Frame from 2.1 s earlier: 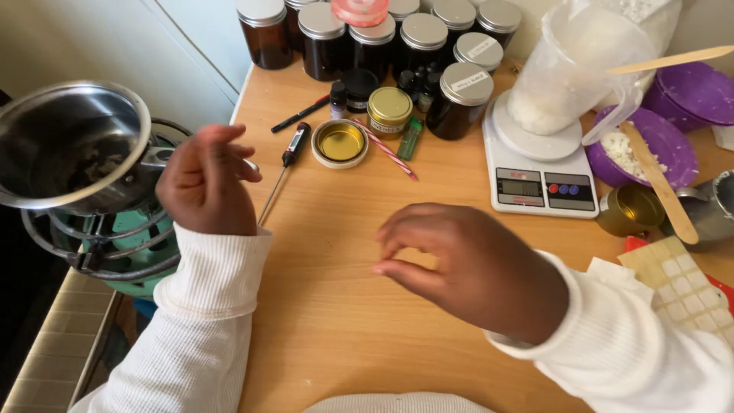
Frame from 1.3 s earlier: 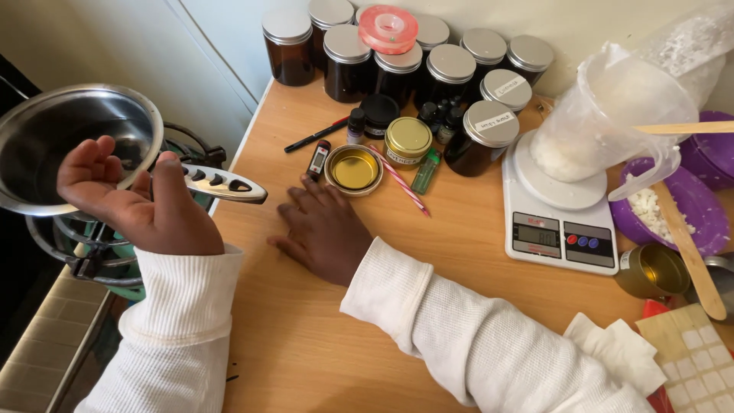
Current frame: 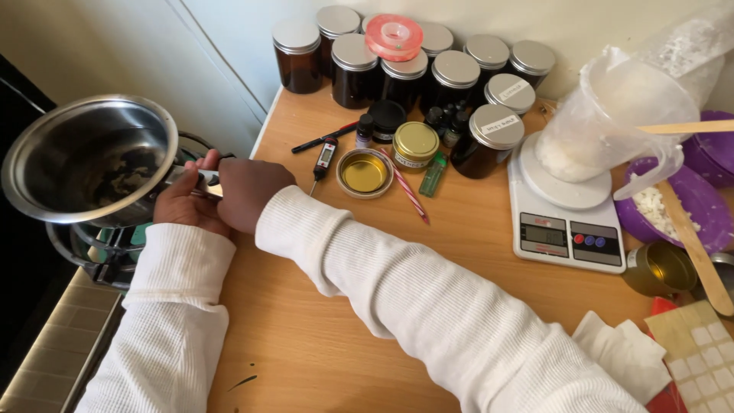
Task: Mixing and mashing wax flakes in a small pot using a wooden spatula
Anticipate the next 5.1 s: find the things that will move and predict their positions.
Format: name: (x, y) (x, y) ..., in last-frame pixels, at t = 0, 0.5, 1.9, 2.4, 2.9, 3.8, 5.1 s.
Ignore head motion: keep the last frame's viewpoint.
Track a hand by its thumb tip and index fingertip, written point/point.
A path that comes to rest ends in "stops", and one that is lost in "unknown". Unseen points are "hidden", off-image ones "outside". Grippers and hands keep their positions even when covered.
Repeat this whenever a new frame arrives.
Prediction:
steel saucepan: (92, 158) (133, 173) (480, 277) (489, 264) (472, 260) (486, 270) (486, 270)
clear plastic measuring jug: (608, 117) (608, 117) (608, 117) (608, 117) (628, 118) (606, 123) (547, 176)
flat wooden spatula: (685, 127) (685, 127) (685, 127) (685, 127) (722, 111) (688, 108) (610, 240)
left hand: (201, 167)/(190, 167) (244, 172)/(265, 163) (644, 409)/(576, 370) (539, 365)/(558, 366) (409, 243)/(390, 194) (470, 325)/(455, 296) (552, 296)/(493, 241)
right hand: (217, 196)/(220, 182) (271, 210)/(263, 181) (622, 361)/(623, 331) (671, 204)/(676, 180) (675, 146)/(671, 157) (715, 188)/(684, 202) (509, 380)/(493, 270)

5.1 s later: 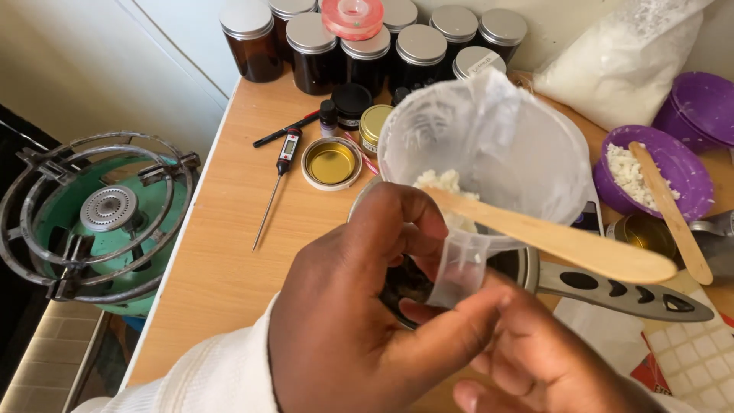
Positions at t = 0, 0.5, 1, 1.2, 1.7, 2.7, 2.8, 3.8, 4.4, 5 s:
clear plastic measuring jug: (484, 163) (490, 227) (487, 215) (476, 245) (482, 242) (449, 244) (449, 242) (452, 225) (457, 220) (448, 228)
flat wooden spatula: (548, 237) (508, 291) (480, 256) (449, 280) (448, 289) (490, 231) (491, 226) (519, 175) (527, 164) (493, 182)
left hand: (494, 301)/(431, 241) (441, 272)/(404, 214) (421, 240)/(409, 202) (416, 185)/(416, 184) (402, 210)/(426, 182) (401, 196)/(416, 171) (398, 196)/(416, 168) (397, 199)/(409, 164) (414, 191)/(430, 159) (399, 203)/(407, 170)
right hand: (464, 386)/(450, 265) (407, 385)/(409, 264) (480, 352)/(523, 337) (481, 311)/(529, 231) (411, 351)/(401, 312) (519, 210)/(489, 197) (515, 204)/(495, 184) (587, 152)/(546, 156) (628, 163)/(563, 169) (539, 216)/(523, 220)

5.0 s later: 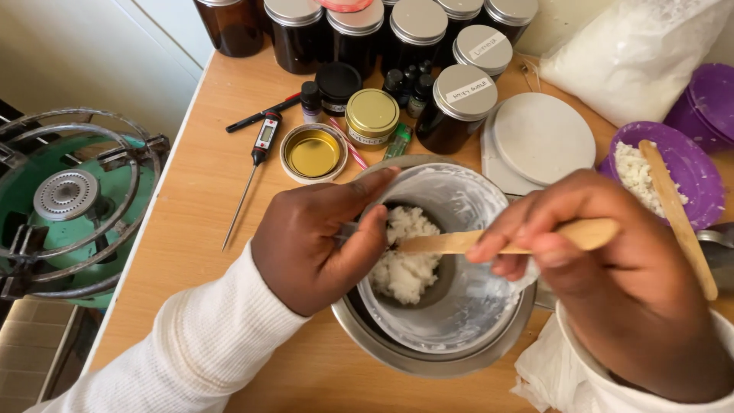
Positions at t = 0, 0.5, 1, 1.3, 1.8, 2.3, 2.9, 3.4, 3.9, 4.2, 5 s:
clear plastic measuring jug: (438, 257) (432, 265) (436, 277) (443, 280) (438, 271) (437, 267) (433, 273) (437, 270) (442, 283) (442, 278) (443, 275)
flat wooden spatula: (505, 240) (491, 254) (474, 251) (519, 258) (463, 274) (487, 270) (478, 241) (488, 261) (462, 284) (490, 294) (557, 312)
left hand: (382, 215)/(394, 173) (373, 225)/(386, 180) (378, 235)/(394, 187) (379, 242)/(396, 191) (373, 234)/(388, 186) (371, 231)/(386, 184) (368, 237)/(384, 185) (371, 236)/(386, 184) (377, 247)/(396, 192) (374, 242)/(394, 188) (372, 241)/(392, 188)
right hand: (550, 246)/(528, 246) (485, 253)/(493, 254) (493, 266)/(488, 257) (545, 267)/(542, 253) (473, 265)/(471, 267) (486, 262)/(499, 267) (486, 247)/(495, 243) (483, 266)/(491, 260) (482, 294)/(477, 292) (502, 333)/(504, 310) (554, 299)/(535, 295)

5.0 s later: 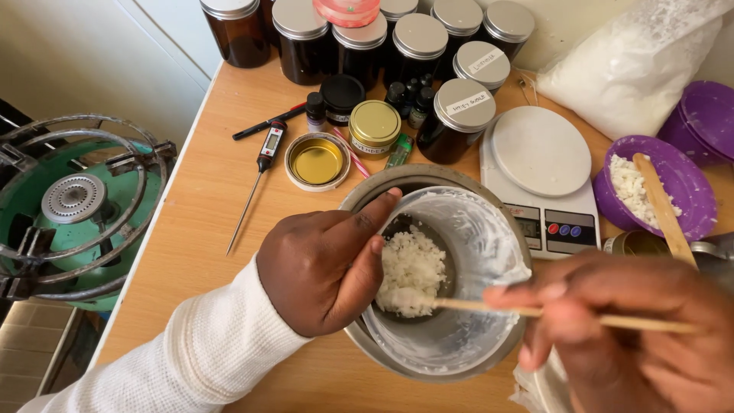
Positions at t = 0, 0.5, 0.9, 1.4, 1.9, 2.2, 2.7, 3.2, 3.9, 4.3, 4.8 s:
clear plastic measuring jug: (443, 279) (442, 282) (442, 281) (442, 283) (443, 285) (443, 290) (443, 294) (442, 284) stops
flat wooden spatula: (550, 313) (493, 322) (464, 332) (466, 293) (461, 291) (512, 265) (494, 238) (506, 268) (538, 252) (461, 276) (452, 301)
right hand: (548, 301)/(530, 298) (478, 359)/(477, 328) (452, 365)/(451, 336) (473, 331)/(468, 308) (455, 333)/(461, 311) (521, 242)/(504, 240) (518, 233)/(511, 223) (516, 277)/(492, 259) (550, 237)/(547, 222) (468, 287)/(440, 266) (458, 310)/(436, 282)

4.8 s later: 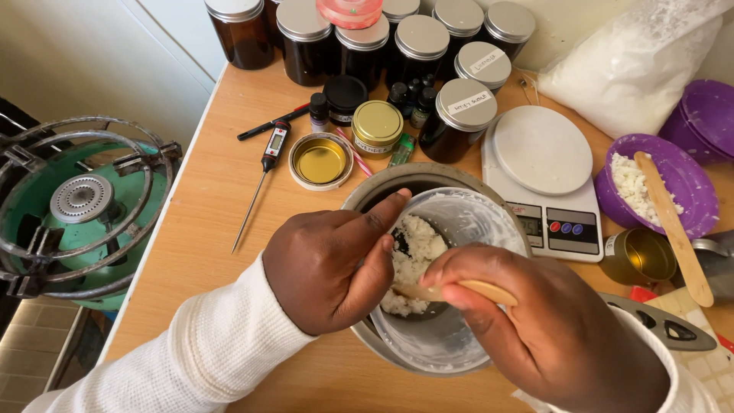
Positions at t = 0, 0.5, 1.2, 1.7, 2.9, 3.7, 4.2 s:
flat wooden spatula: (454, 293) (492, 286) (491, 260) (486, 261) (466, 262) (512, 274) (460, 310)
right hand: (460, 301)/(438, 275) (505, 284)/(486, 264) (492, 277)/(490, 249) (496, 253)/(493, 226) (485, 259)/(492, 236) (522, 256)/(491, 248) (458, 327)/(433, 306)

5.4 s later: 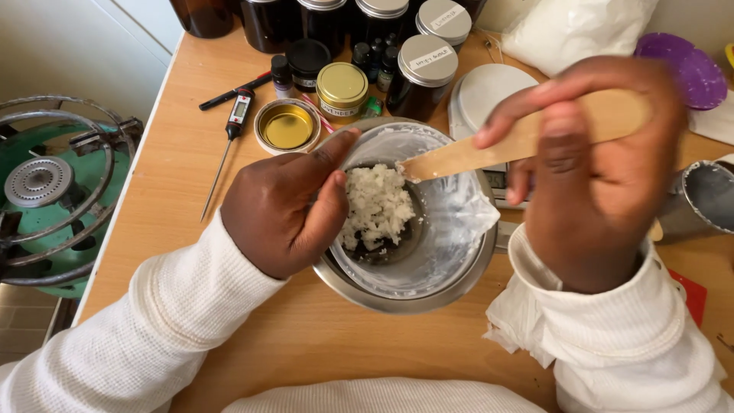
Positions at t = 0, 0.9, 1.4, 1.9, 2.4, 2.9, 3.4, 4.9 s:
flat wooden spatula: (522, 140) (473, 145) (505, 135) (459, 150) (464, 173) (477, 174) (456, 186) (437, 204)
left hand: (338, 181)/(352, 134) (343, 164)/(338, 166) (352, 158)/(341, 183) (343, 168)/(357, 163) (347, 178)/(361, 158) (350, 180)/(367, 157) (349, 178)/(369, 153) (351, 176)/(372, 149)
right hand: (555, 110)/(556, 94) (487, 121)/(458, 108) (538, 100)/(518, 92) (504, 131)/(487, 123) (501, 169)/(492, 152) (504, 177)/(503, 159) (468, 204)/(453, 185) (452, 226)/(449, 213)

